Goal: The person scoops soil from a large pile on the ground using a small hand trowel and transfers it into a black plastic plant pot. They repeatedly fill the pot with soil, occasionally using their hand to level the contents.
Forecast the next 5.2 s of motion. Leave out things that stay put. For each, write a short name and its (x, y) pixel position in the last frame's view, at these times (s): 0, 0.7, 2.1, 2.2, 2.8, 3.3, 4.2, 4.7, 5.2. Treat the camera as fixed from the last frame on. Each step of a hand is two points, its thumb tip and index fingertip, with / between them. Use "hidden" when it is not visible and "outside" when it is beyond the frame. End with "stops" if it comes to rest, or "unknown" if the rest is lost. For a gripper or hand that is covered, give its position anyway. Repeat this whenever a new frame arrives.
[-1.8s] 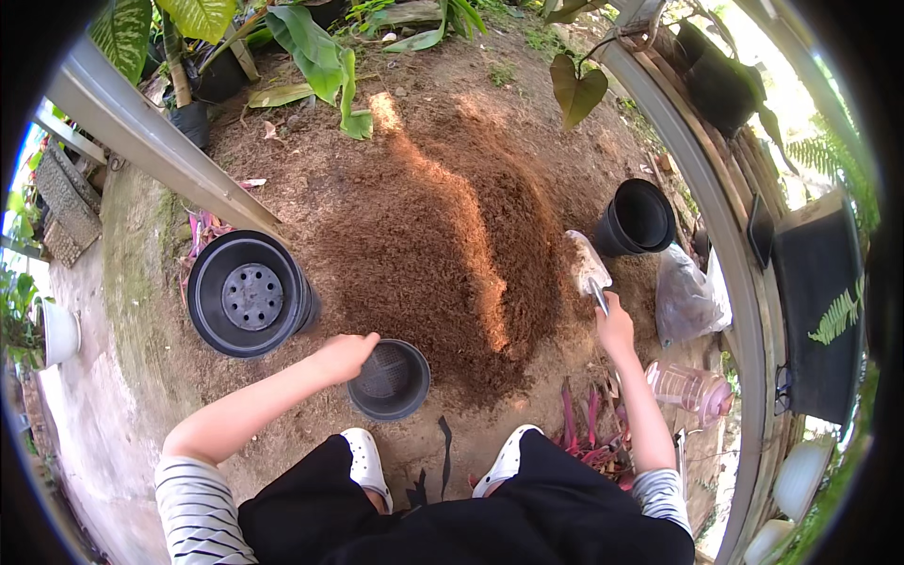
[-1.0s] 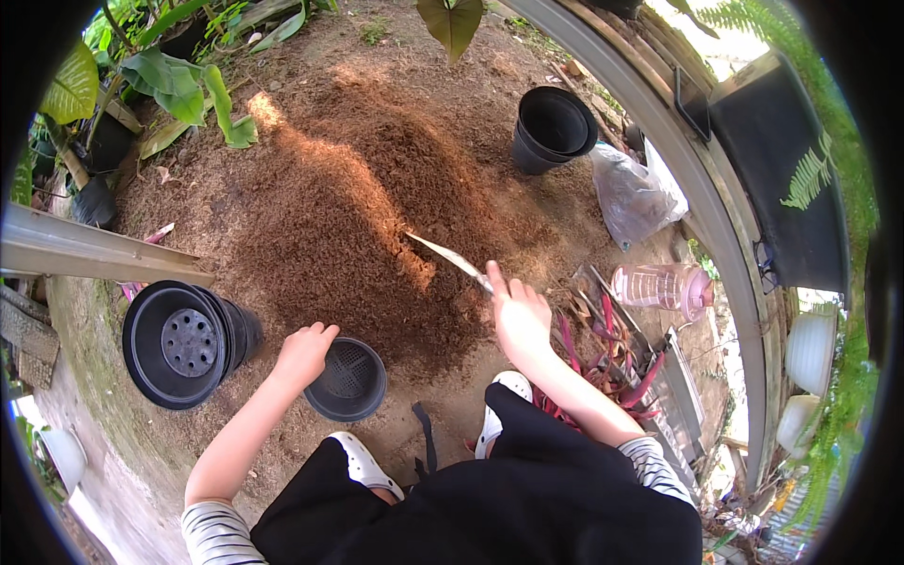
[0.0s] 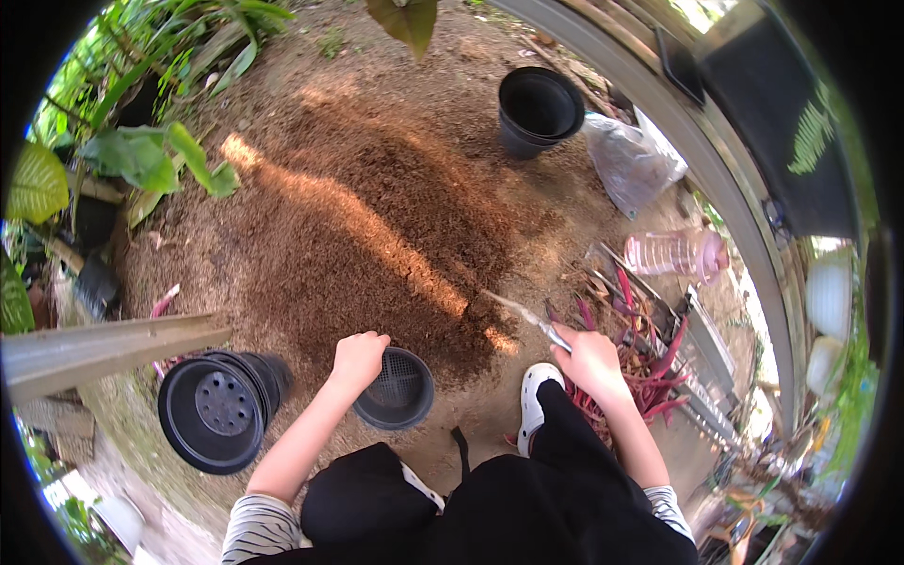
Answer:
small black plastic plant pot: (394, 388) (399, 395) (445, 400) (445, 399) (439, 403) (436, 403) (441, 395) stops
metal hand trowel: (528, 315) (490, 336) (541, 327) (536, 329) (498, 337) (536, 344) (522, 363) (491, 391) (489, 396)
left hand: (378, 352)/(382, 346) (370, 369)/(375, 356) (413, 398)/(415, 377) (413, 397)/(413, 379) (405, 398)/(409, 370) (401, 397)/(408, 370) (406, 387)/(406, 366) (409, 385)/(416, 362) (409, 385)/(413, 368)
right hand: (558, 350)/(558, 329) (525, 355)/(523, 333) (553, 363)/(550, 348) (551, 363)/(550, 348) (526, 362)/(527, 343) (559, 359)/(563, 357) (550, 381)/(551, 372) (527, 406)/(529, 391) (536, 403)/(532, 387)

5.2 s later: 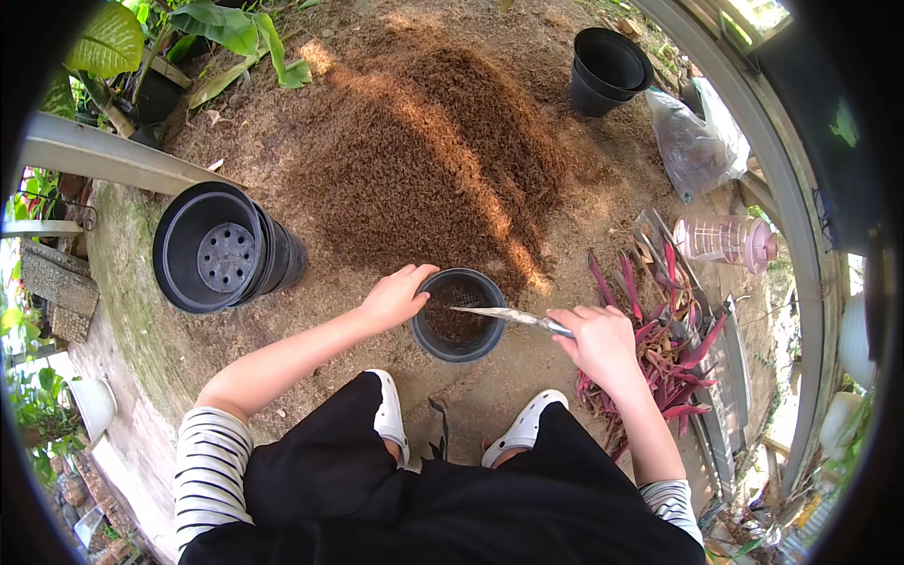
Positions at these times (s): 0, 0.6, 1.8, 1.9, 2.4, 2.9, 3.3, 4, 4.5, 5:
small black plastic plant pot: (458, 315) (432, 304) (483, 319) (484, 319) (478, 312) (474, 313) (471, 310) (472, 322) (478, 324) (492, 304)
metal hand trowel: (511, 315) (578, 302) (562, 308) (556, 331) (546, 336) (553, 293) (557, 295) (576, 287) (552, 273) (564, 263)
left hand: (427, 292)/(436, 275) (403, 290)/(409, 277) (447, 322)/(439, 310) (446, 313)/(439, 301) (449, 302)/(451, 276) (441, 297)/(452, 270) (442, 281)/(453, 262) (436, 312)/(445, 292) (442, 318)/(446, 299) (454, 312)/(455, 297)
right hand: (561, 337)/(560, 317) (604, 324)/(605, 315) (598, 335)/(597, 325) (589, 352)/(590, 341) (577, 359)/(581, 353) (570, 329)/(579, 316) (562, 323)/(566, 316) (585, 309)/(591, 308) (551, 300)/(560, 297) (566, 278)/(565, 290)

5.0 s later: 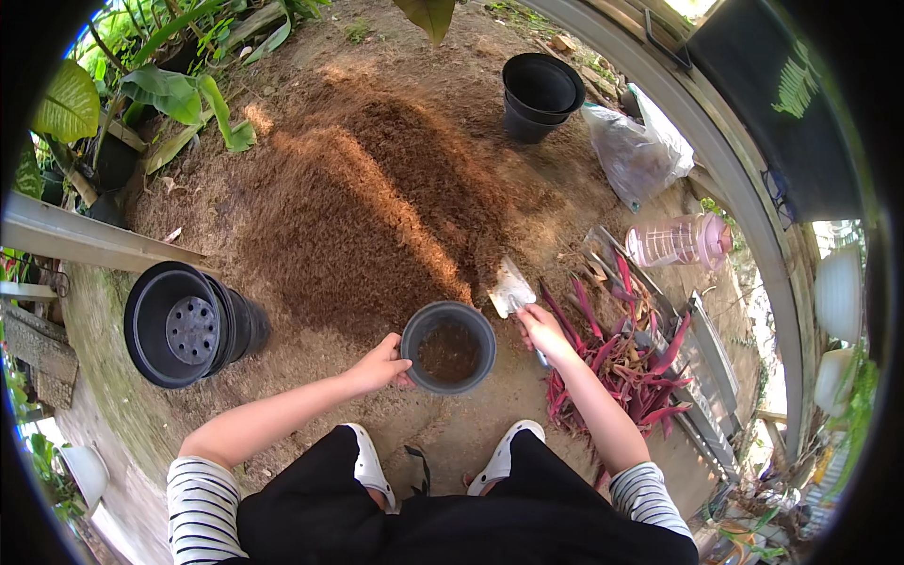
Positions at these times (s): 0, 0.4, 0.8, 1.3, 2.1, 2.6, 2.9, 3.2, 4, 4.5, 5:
small black plastic plant pot: (448, 347) (448, 337) (450, 337) (451, 336) (449, 367) (449, 358) (441, 358) (441, 359) (454, 358) (441, 407) (441, 390)
metal hand trowel: (514, 295) (496, 350) (486, 353) (500, 360) (502, 320) (499, 296) (514, 328) (493, 362) (488, 367) (498, 343) (460, 311)
left hand: (412, 361)/(411, 346) (416, 358)/(408, 339) (419, 358)/(409, 339) (419, 357)/(411, 339) (409, 375)/(412, 349) (412, 377)/(411, 350) (408, 372)/(400, 337) (408, 375)/(401, 339) (418, 379)/(414, 339) (404, 400)/(410, 378) (400, 390)/(404, 371)
right hand: (519, 310)/(519, 321) (520, 366)/(527, 374) (506, 374)/(514, 379) (523, 375)/(534, 371) (514, 333)/(520, 328) (515, 317)/(519, 324) (536, 345)/(546, 348) (523, 372)/(531, 368) (517, 378)/(527, 368) (521, 352)/(530, 360) (470, 316)/(472, 333)

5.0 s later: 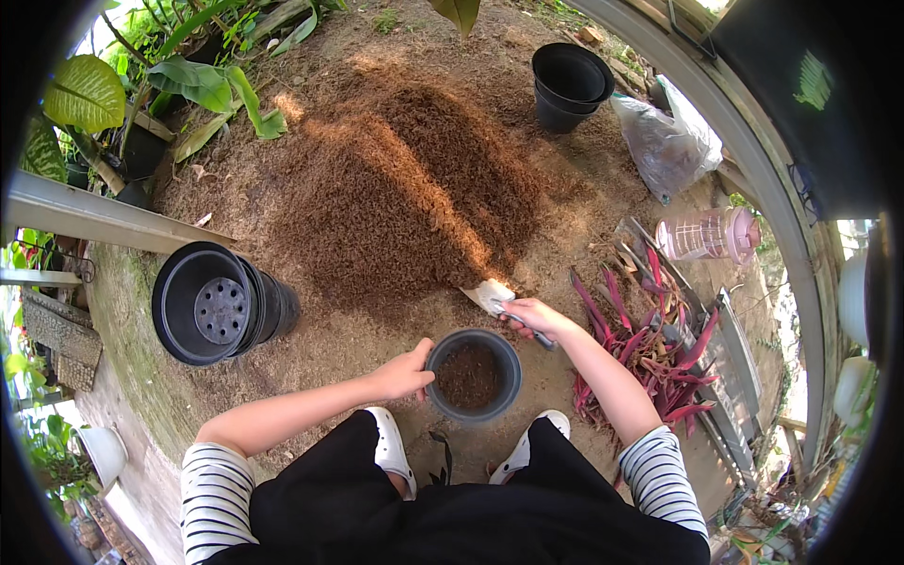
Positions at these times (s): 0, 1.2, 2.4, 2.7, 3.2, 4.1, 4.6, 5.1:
small black plastic plant pot: (472, 376) (470, 349) (464, 333) (470, 328) stops
metal hand trowel: (494, 298) (513, 367) (521, 277) (561, 277) (517, 356) (519, 336) (513, 337) (511, 337)
left hand: (432, 374)/(436, 355) (438, 364)/(433, 339) (428, 346)/(426, 322) (436, 347)/(433, 321) (437, 343)/(430, 312) (431, 300)/(436, 300) (423, 306)/(428, 304) (417, 298)/(422, 298)
right hand: (504, 304)/(505, 321) (536, 383)/(543, 380) (513, 291)/(511, 297) (558, 293)/(556, 300) (543, 370)/(554, 376) (546, 348)/(555, 353) (542, 350)/(551, 345) (543, 346)/(549, 340)

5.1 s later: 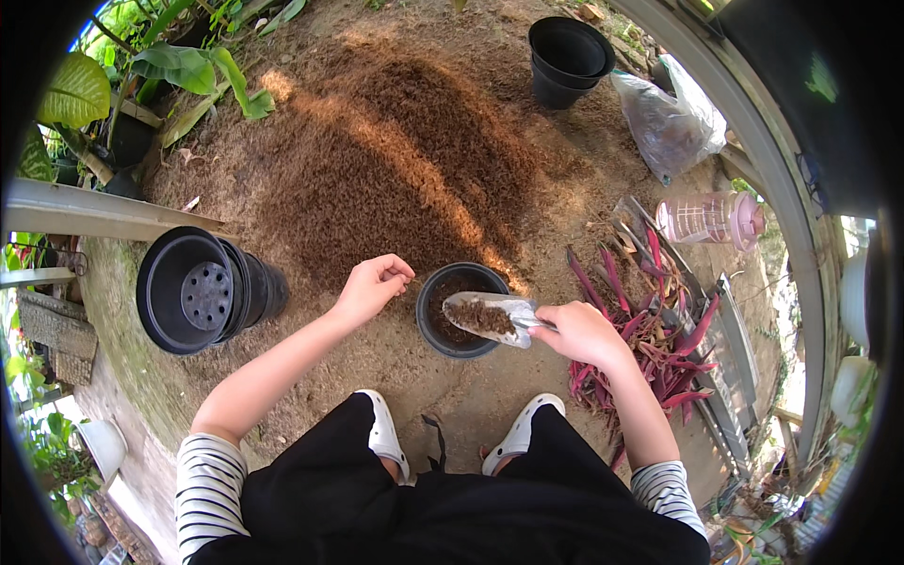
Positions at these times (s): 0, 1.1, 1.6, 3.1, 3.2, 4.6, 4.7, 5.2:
metal hand trowel: (501, 318) (520, 292) (510, 261) (497, 325) (499, 324) (515, 248) (505, 246) (556, 259)
left hand: (404, 278)/(409, 278) (388, 278)/(394, 272) (424, 309)/(422, 288) (435, 343)/(423, 323) (436, 343)/(423, 322) (432, 331)/(426, 310) (431, 331)/(425, 311) (447, 345)/(438, 329)
right hand: (535, 328)/(541, 321) (543, 318)/(549, 303) (520, 273)/(526, 278) (521, 341)/(530, 336) (522, 339)/(532, 335) (526, 263)/(530, 266) (514, 259)/(520, 265) (566, 275)/(572, 277)

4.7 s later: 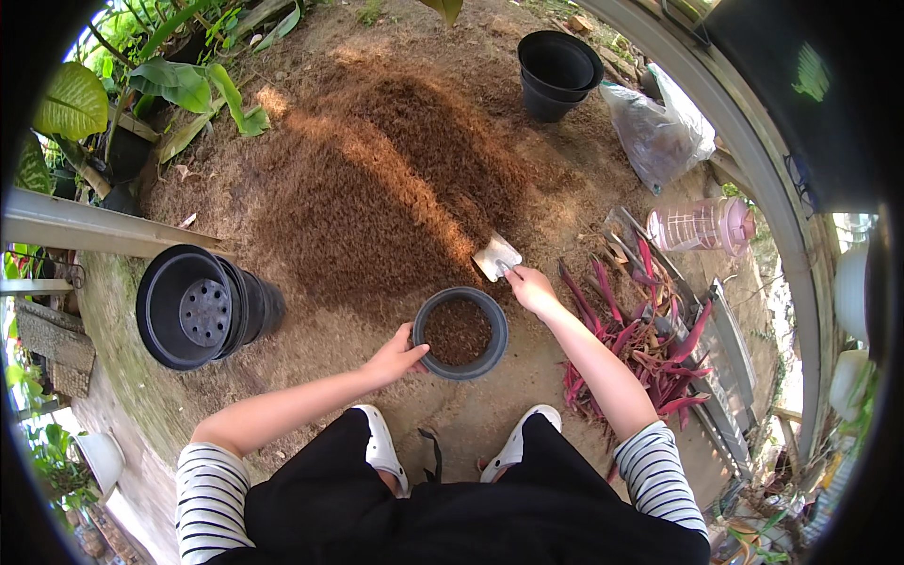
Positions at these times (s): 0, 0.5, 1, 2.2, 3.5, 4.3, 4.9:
small black plastic plant pot: (459, 332) (472, 333) (471, 333) (470, 333) (463, 346) (444, 315) (443, 317)
metal hand trowel: (499, 260) (549, 272) (513, 353) (536, 336) (512, 364) (535, 292) (522, 325)
left hand: (427, 346)/(420, 326) (443, 359)/(433, 344) (433, 347)/(432, 326) (434, 350)/(432, 328) (433, 360)/(423, 338) (409, 337)/(407, 305) (411, 341)/(408, 319)
right hand: (508, 273)/(514, 279) (560, 288)/(566, 290) (535, 367)/(544, 362) (556, 354)/(567, 353) (539, 371)/(553, 366) (560, 328)/(568, 310) (540, 349)/(541, 330)

